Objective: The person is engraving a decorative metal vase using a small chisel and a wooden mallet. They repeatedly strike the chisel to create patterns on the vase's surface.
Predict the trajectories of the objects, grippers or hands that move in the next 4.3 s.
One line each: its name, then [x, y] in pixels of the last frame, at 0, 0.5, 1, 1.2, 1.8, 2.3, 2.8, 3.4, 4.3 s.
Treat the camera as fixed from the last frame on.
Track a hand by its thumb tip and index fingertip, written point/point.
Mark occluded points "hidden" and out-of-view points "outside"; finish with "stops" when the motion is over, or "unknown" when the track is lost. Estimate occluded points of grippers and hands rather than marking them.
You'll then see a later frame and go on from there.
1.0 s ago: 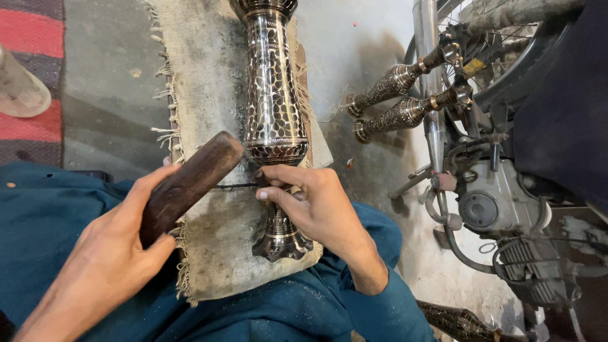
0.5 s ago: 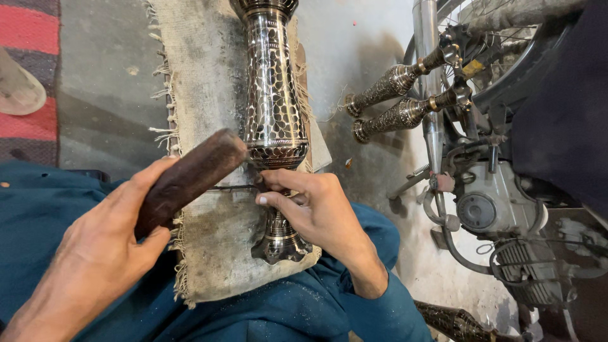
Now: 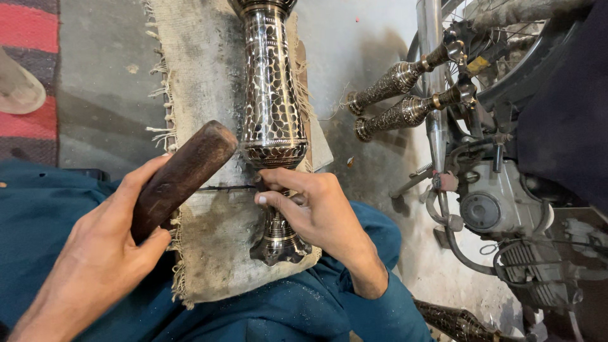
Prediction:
dark wooden mallet stick: [177, 187] [176, 188] [181, 194] [172, 191] [166, 194] [157, 193] [160, 199] [137, 185] [136, 177]
small metal chisel: [259, 182] [258, 184] [257, 187] [255, 184] [252, 187] [250, 187] [247, 189] [243, 192] [242, 194]
left hand: [166, 229]/[160, 154] [158, 234]/[165, 159] [153, 235]/[164, 161] [154, 235]/[163, 158] [143, 235]/[151, 155] [130, 239]/[148, 158] [124, 239]/[144, 158] [119, 236]/[143, 153] [117, 231]/[146, 148]
right hand: [259, 199]/[261, 173] [259, 202]/[261, 182] [258, 203]/[261, 186] [256, 203]/[260, 185] [256, 204]/[254, 183] [255, 205]/[247, 182] [254, 206]/[245, 184] stops

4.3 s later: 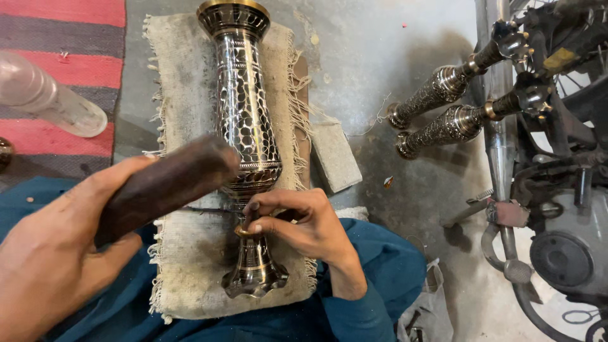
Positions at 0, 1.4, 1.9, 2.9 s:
dark wooden mallet stick: [152, 193] [122, 204] [122, 204] [211, 238]
small metal chisel: [250, 212] [373, 220] [352, 216] [272, 207]
large engraved black and brass vase: [247, 143] [264, 140] [264, 140] [278, 141]
left hand: [137, 239]/[159, 168] [316, 272]/[317, 249] [314, 286]/[319, 274] [212, 273]/[200, 221]
right hand: [257, 227]/[251, 205] [379, 222]/[379, 211] [360, 215]/[361, 204] [275, 221]/[275, 199]

